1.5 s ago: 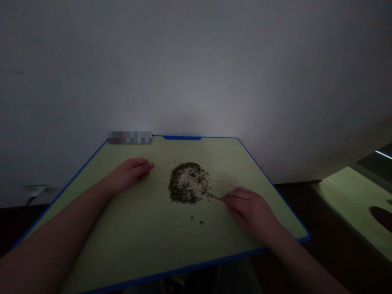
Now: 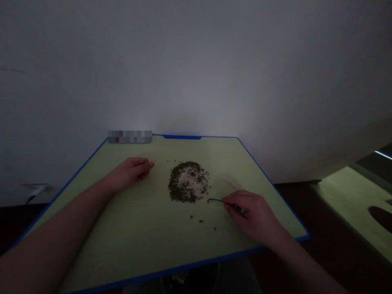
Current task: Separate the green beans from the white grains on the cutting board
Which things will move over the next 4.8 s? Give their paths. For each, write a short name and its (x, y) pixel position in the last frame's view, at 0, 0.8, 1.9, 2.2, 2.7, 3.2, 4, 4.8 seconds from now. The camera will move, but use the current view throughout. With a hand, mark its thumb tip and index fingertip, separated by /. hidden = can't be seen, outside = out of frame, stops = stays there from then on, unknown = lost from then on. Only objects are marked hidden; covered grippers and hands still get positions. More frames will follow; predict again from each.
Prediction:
clear plastic protractor: (220, 202) (202, 214) (186, 201) (139, 233) (168, 238) (197, 229) (198, 253) (209, 209)
right hand: (229, 205)/(220, 204) (211, 217)/(200, 216) (196, 208)/(185, 198) (147, 213)/(134, 229) (177, 218)/(164, 229) (209, 222)/(195, 216) (213, 244)/(195, 239) (222, 225)/(212, 217)

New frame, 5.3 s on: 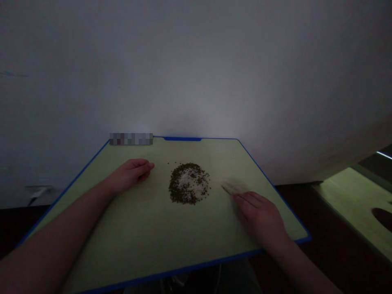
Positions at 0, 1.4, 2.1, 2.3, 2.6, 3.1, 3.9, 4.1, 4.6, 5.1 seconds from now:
clear plastic protractor: (230, 192) (230, 189) (223, 198) (218, 195) (219, 209) (218, 214) (240, 218) (228, 221) (193, 229) (199, 263)
right hand: (239, 205)/(230, 198) (237, 200)/(231, 196) (235, 207)/(225, 202) (230, 204)/(221, 198) (235, 218)/(223, 212) (233, 226)/(222, 219) (258, 232)/(248, 227) (245, 232)/(234, 225) (209, 234)/(195, 231) (217, 276)/(206, 271)

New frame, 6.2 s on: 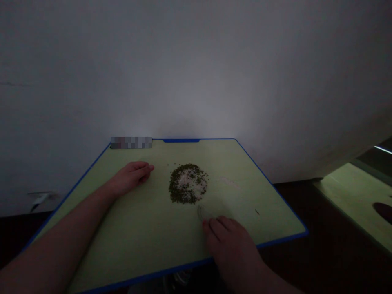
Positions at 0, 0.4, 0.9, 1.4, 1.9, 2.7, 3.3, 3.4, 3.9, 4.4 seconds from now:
clear plastic protractor: (204, 215) (227, 188) (210, 203) (225, 190) (220, 193) (219, 194) (215, 196) (215, 196) (216, 199) (222, 193)
right hand: (209, 238)/(202, 226) (234, 199)/(225, 194) (218, 218)/(211, 210) (234, 200)/(227, 195) (231, 201)/(221, 197) (230, 203)/(221, 197) (226, 205)/(216, 200) (226, 206)/(217, 200) (227, 208)/(217, 202) (230, 204)/(224, 199)

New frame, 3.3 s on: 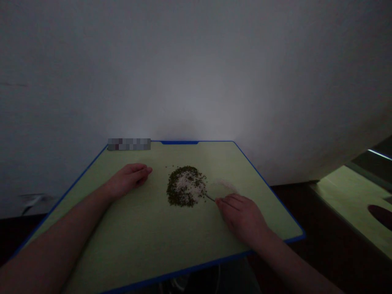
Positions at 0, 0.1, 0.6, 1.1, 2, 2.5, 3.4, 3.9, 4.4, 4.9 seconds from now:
clear plastic protractor: (213, 199) (213, 199) (214, 202) (221, 196) (213, 203) (219, 190) (223, 170) (210, 173) (218, 180) (206, 161)
right hand: (224, 209)/(215, 203) (225, 209)/(215, 203) (225, 211)/(216, 205) (229, 207)/(222, 202) (223, 211)/(215, 206) (227, 199)/(220, 196) (232, 174)/(227, 174) (215, 169)/(211, 171) (222, 173)/(218, 176) (211, 158)/(208, 159)

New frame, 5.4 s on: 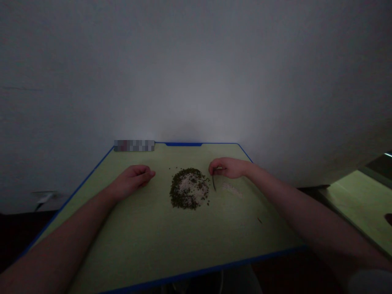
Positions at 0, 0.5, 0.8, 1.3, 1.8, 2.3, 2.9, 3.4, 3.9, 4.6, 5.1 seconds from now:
clear plastic protractor: (214, 181) (224, 186) (218, 176) (195, 157) (224, 198) (219, 198) (209, 221) (196, 259) (200, 274) (214, 207) (208, 212)
left hand: (155, 174)/(144, 183) (151, 203)/(131, 197) (149, 175)/(135, 182) (148, 176)/(135, 183) (151, 175)/(143, 184) (150, 174)/(145, 181) stops
right hand: (215, 174)/(211, 177) (223, 179)/(219, 185) (220, 169)/(218, 171) (201, 153)/(198, 153) (238, 210)/(225, 203) (231, 207)/(220, 201) (225, 227)/(213, 220) (218, 270)/(205, 264) (216, 288)/(206, 282) (228, 212)/(217, 207) (224, 218)/(212, 212)

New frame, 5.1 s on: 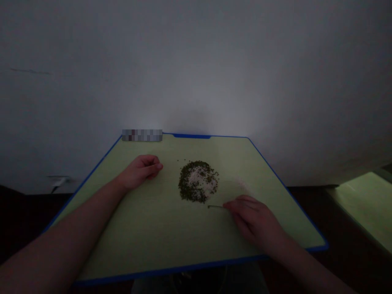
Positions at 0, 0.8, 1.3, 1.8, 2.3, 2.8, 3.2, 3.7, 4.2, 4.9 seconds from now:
clear plastic protractor: (219, 207) (233, 195) (219, 200) (218, 201) (218, 204) (217, 205) (216, 207) (217, 204) (214, 207) (220, 199)
right hand: (236, 214)/(223, 207) (247, 204)/(236, 198) (232, 210)/(222, 202) (231, 210)/(220, 202) (234, 213)/(222, 205) (231, 213)/(220, 205) (232, 216)/(221, 208) (232, 214)/(220, 205) (229, 214)/(218, 206) (232, 207)/(221, 201)

